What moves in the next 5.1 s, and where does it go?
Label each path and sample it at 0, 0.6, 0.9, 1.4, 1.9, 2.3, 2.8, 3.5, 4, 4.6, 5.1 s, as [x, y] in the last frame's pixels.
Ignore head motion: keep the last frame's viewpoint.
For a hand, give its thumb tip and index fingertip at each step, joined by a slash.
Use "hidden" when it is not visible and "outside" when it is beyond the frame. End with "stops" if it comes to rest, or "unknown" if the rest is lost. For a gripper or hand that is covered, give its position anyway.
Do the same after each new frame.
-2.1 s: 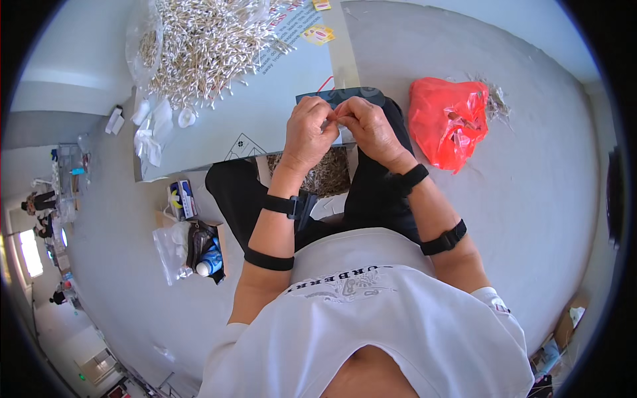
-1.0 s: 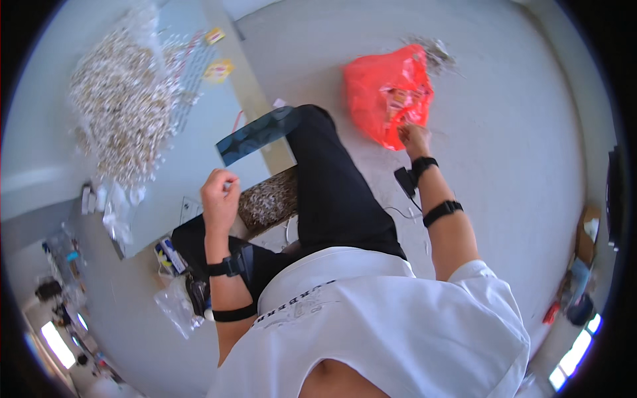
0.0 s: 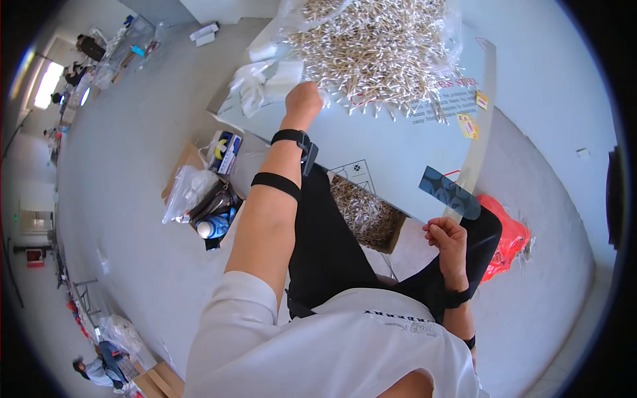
small clear plastic bag: hidden hidden hidden hidden hidden hidden hidden [429, 209] [452, 218] [446, 214] [460, 219]
left hand: [317, 93]/[319, 94] [318, 93]/[315, 93] [305, 94]/[302, 96] [283, 107]/[273, 110] [294, 124]/[286, 115] [293, 151]/[296, 134] [292, 150]/[294, 148] [415, 236]/[411, 233] [433, 227]/[436, 215] [418, 205]/[416, 210] [447, 232]/[441, 232]
right hand: [433, 225]/[429, 223] [425, 220]/[421, 219] [429, 222]/[426, 222] [427, 220]/[423, 219] [425, 220]/[422, 220] [424, 218]/[421, 218] [424, 218]/[421, 218] [443, 208]/[426, 199] [440, 223]/[451, 206] [446, 222]/[452, 221] [451, 226]/[446, 230]

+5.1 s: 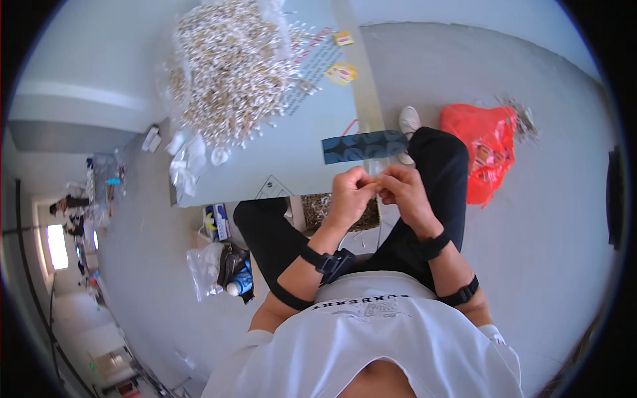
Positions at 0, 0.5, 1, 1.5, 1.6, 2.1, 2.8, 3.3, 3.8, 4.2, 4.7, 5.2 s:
small clear plastic bag: [376, 165] [377, 169] [416, 126] [418, 133] [418, 134] [403, 142] [392, 139] stops
row of cotton swabs: hidden hidden hidden hidden hidden hidden hidden hidden hidden [311, 124] [326, 142] [333, 147]
left hand: [380, 183]/[374, 188] [370, 167]/[367, 174] [404, 123]/[404, 122] [407, 129]/[410, 126] [404, 130]/[408, 127] [384, 129]/[381, 128] [324, 126]/[319, 118] [268, 127]/[263, 113] [278, 115]/[275, 88] [275, 118]/[273, 96] [319, 145]/[317, 134] [336, 156]/[319, 129]
right hand: [379, 175]/[379, 183] [393, 168]/[395, 175] [416, 147]/[409, 152] [414, 144]/[413, 147] [413, 146]/[412, 149] [380, 155]/[382, 162] [395, 156]/[400, 166] [305, 126]/[316, 120] [291, 107]/[297, 106] [327, 127]/[330, 121] [318, 87]/[324, 79] [344, 129]/[340, 125]

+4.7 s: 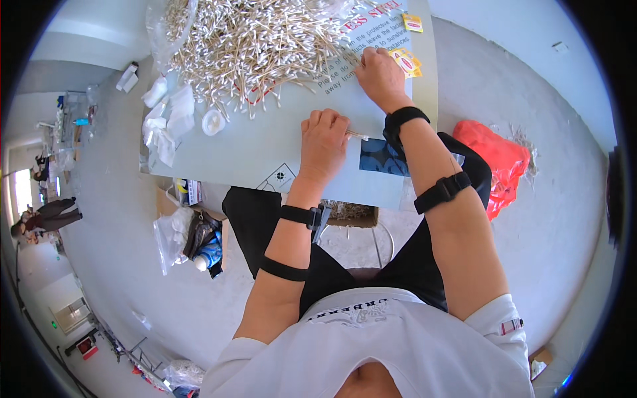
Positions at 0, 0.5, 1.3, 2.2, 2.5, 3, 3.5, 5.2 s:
row of cotton swabs: [354, 135] [363, 145] [361, 130] [358, 127] [352, 127] [357, 132] [357, 132] [360, 146]
left hand: [345, 137]/[348, 124] [364, 156]/[355, 121] [346, 115]/[354, 103] [324, 120]/[317, 100] [330, 125]/[332, 118] [327, 124]/[331, 111] [345, 98]/[354, 84] [334, 138]/[336, 129]
right hand: [359, 64]/[368, 58] [380, 127]/[377, 120] [376, 105]/[377, 104] [384, 111]/[380, 100] [365, 118]/[365, 116] [363, 113]/[365, 113] [364, 209]/[365, 205] [372, 121]/[372, 111]

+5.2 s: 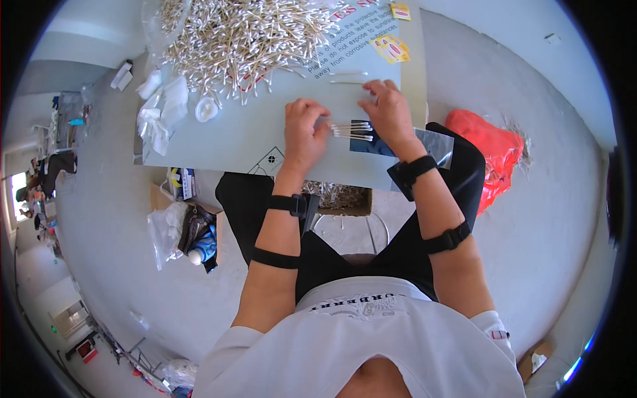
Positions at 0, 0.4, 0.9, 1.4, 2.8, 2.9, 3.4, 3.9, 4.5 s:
left hand: [325, 123]/[326, 113] [289, 79]/[292, 66] [280, 73]/[295, 43] [296, 80]/[302, 56] [338, 86]/[337, 83] [347, 80]/[345, 76] [335, 84]/[332, 84] [338, 119]/[333, 114] [288, 78]/[288, 69]
right hand: [362, 106]/[362, 96] [347, 97]/[351, 87] [308, 56]/[310, 56] [367, 80]/[367, 79] [389, 73]/[388, 64] [392, 69]/[393, 63] [391, 90]/[391, 87] [380, 79]/[378, 67] [364, 88]/[363, 86]

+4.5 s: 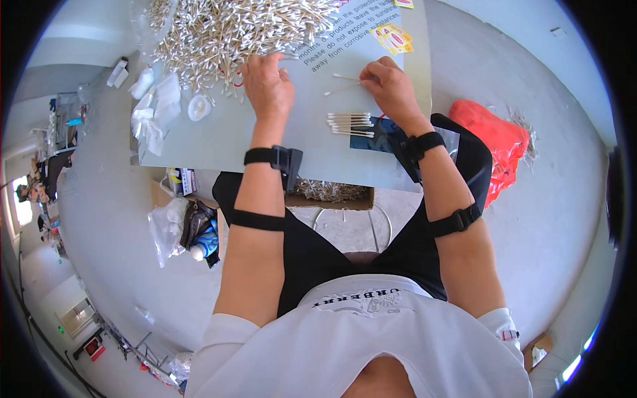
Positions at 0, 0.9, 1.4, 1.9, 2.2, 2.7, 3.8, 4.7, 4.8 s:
left hand: [285, 71]/[284, 61] [300, 95]/[285, 68] [295, 85]/[291, 64] [309, 90]/[310, 79] [294, 85]/[294, 73] [295, 69]/[296, 67] [325, 138]/[318, 133] [349, 148]/[331, 105] [349, 147]/[330, 105]
right hand: [365, 80]/[365, 77] [357, 70]/[355, 59] [355, 78]/[356, 75] [355, 76]/[354, 72] [355, 161]/[356, 156] [355, 84]/[354, 80] [371, 146]/[378, 144] [373, 140]/[376, 125] [373, 140]/[376, 125]

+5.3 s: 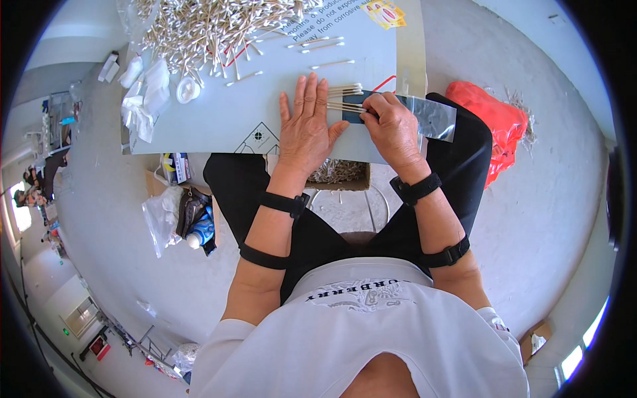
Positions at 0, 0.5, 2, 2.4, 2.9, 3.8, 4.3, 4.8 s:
right hand: [363, 115]/[368, 107] [362, 105]/[362, 94] [349, 77]/[346, 64] [348, 74]/[348, 65] [348, 73]/[351, 65] [354, 76]/[352, 60] [364, 93]/[369, 83] [363, 91]/[369, 84]

